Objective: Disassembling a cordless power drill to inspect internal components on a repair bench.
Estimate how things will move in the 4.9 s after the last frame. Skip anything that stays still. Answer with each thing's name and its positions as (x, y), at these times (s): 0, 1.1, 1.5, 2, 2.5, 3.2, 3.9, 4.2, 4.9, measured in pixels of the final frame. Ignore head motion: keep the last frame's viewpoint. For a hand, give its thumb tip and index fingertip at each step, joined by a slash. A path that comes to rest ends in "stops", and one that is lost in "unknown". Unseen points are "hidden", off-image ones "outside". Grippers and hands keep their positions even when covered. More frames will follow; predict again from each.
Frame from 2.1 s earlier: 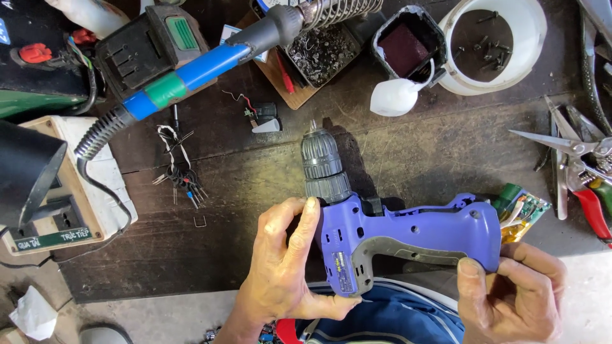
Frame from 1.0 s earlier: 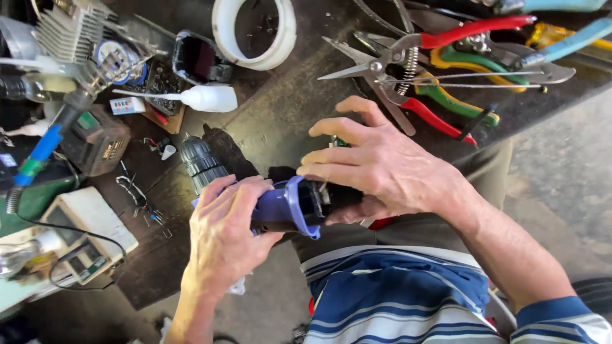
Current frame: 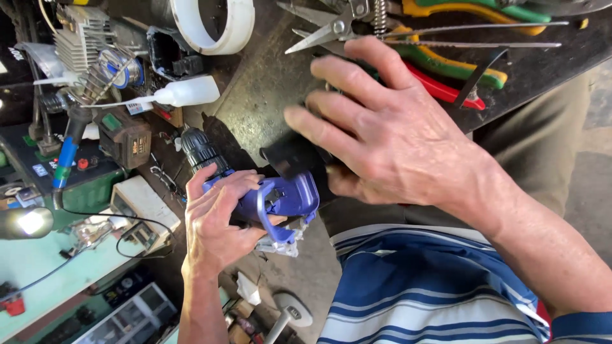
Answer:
purple cordless drill: (251, 196) (250, 205) (252, 207) (242, 205) (230, 200) (241, 198) (234, 199) (233, 196) (260, 221)
black battery connector housing: (296, 158) (288, 112) stops
left hand: (287, 208)/(257, 187) (263, 228)/(242, 192) (252, 215)/(243, 190) (256, 244)/(204, 193) (231, 233)/(201, 195) (235, 247)/(189, 195) (217, 222)/(198, 196) (216, 214)/(205, 195) (224, 237)/(225, 204)
right hand: (331, 150)/(293, 109) (293, 245)/(275, 179) (292, 248)/(276, 182) (291, 250)/(273, 186) (287, 228)/(264, 181) (297, 236)/(290, 177) (297, 231)/(278, 181) (300, 230)/(282, 180) (298, 251)/(310, 248)

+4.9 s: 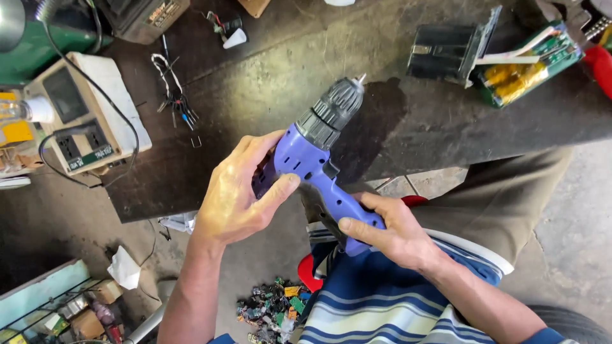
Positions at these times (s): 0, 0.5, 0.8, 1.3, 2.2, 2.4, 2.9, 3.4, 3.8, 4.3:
purple cordless drill: (318, 174) (319, 177) (338, 209) (335, 250) (343, 247) (335, 257) (319, 270) (323, 282) (323, 279) (322, 265)
left hand: (293, 176)/(292, 137) (297, 180)/(286, 144) (315, 230)/(304, 196) (336, 268)/(323, 234) (355, 263)/(339, 238) (345, 279)/(334, 250) (266, 307)/(304, 261) (324, 296)/(308, 281) (325, 294)/(312, 274) (338, 276)/(302, 266)
right hand: (341, 223)/(345, 223) (346, 218)/(350, 218) (370, 248)/(368, 237) (373, 271)/(366, 249) (344, 275)/(366, 249) (348, 275)/(352, 249) (348, 258)/(336, 242) (345, 264)/(336, 248) (347, 260)/(342, 248) (350, 250)/(348, 239)

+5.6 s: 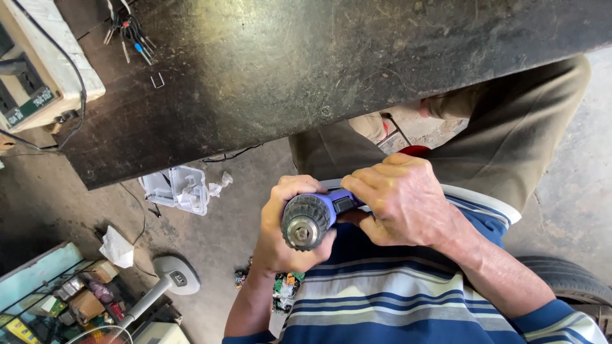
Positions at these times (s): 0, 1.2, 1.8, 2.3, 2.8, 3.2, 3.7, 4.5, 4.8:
purple cordless drill: (325, 206) (300, 198) (300, 201) (304, 200) (309, 200) (311, 199) (305, 192) (292, 79) (292, 79)
left hand: (333, 231)/(315, 192) (313, 209)/(296, 187) (316, 209)/(291, 187) (319, 210)/(294, 191) (327, 216)/(308, 186) (313, 209)/(301, 178) (296, 192)/(293, 179) (148, 108)/(151, 110) (133, 79)/(122, 79)
right hand: (358, 213)/(347, 187) (336, 224)/(316, 178) (331, 201)/(315, 180) (332, 196)/(320, 168) (350, 184)/(317, 167) (336, 195)/(324, 176) (348, 210)/(315, 160) (336, 140)/(311, 71) (449, 130)/(482, 107)

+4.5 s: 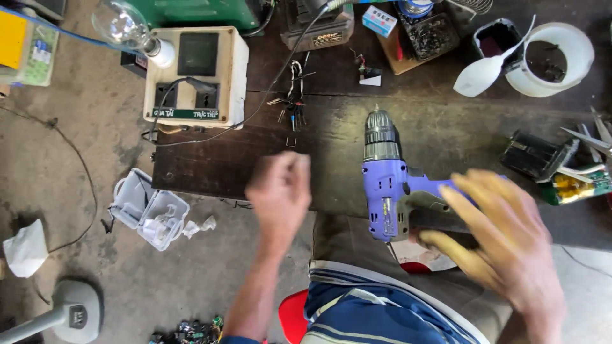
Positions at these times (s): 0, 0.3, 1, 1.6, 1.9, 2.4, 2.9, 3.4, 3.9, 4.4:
left hand: (302, 158)/(300, 160) (283, 132)/(279, 129) (278, 128)/(271, 134) (283, 135)/(273, 142) (283, 137)/(274, 144) (397, 241)/(374, 184) (404, 243)/(382, 185) (405, 246)/(381, 186) stops
right hand: (427, 237)/(446, 192) (512, 261)/(538, 254) (549, 73)/(549, 74) (561, 66)/(548, 66) (536, 113)/(538, 109) (404, 171)/(401, 167) (403, 168)/(405, 161) (473, 125)/(470, 120) (570, 54)/(571, 41) (561, 77)/(579, 61)

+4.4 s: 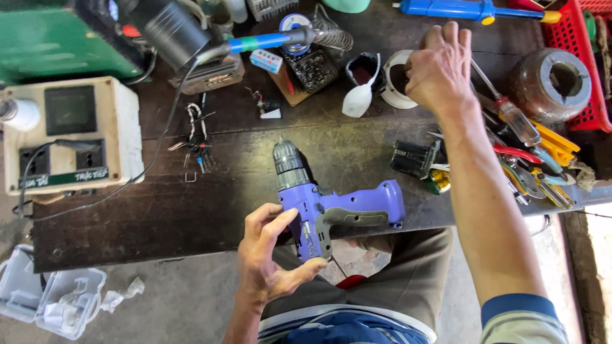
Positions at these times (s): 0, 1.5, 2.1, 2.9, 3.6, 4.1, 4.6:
small dark screw: hidden hidden hidden hidden hidden (351, 230) (298, 255)
left hand: (325, 264)/(292, 212) (305, 224)/(305, 216) (278, 205)/(280, 211) (281, 208)/(280, 211) (280, 224)/(280, 228) (327, 250)/(330, 241) (291, 257)/(294, 255)
right hand: (415, 89)/(422, 77) (315, 247)/(305, 223) (375, 195)/(376, 180) (404, 84)/(404, 74) (405, 161)/(397, 168) (358, 223)/(358, 221) (306, 253)/(307, 253)

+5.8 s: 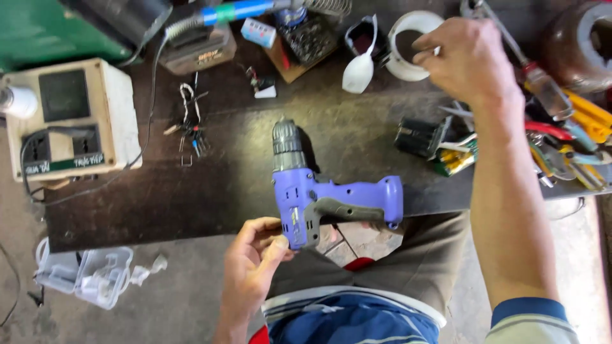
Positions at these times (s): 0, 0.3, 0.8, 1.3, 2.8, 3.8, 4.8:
purple cordless drill: (316, 192) (319, 173) (315, 154) (317, 155) (323, 158) stops
white squeeze bottle with long nozzle: (358, 74) (358, 74) (358, 74) (358, 74) (371, 80) (375, 82) (418, 83)
left hand: (283, 240)/(282, 225) (292, 224)/(299, 212) (278, 201)/(280, 182) (281, 200)/(275, 183) (375, 93)/(361, 75) (378, 93)/(357, 84) (384, 143)/(390, 141)
right hand: (420, 56)/(416, 45) (415, 57)/(401, 38) (417, 66)/(410, 43) (435, 60)/(414, 46) (409, 64)/(406, 53) (400, 70)/(400, 52) (429, 143)/(454, 144)

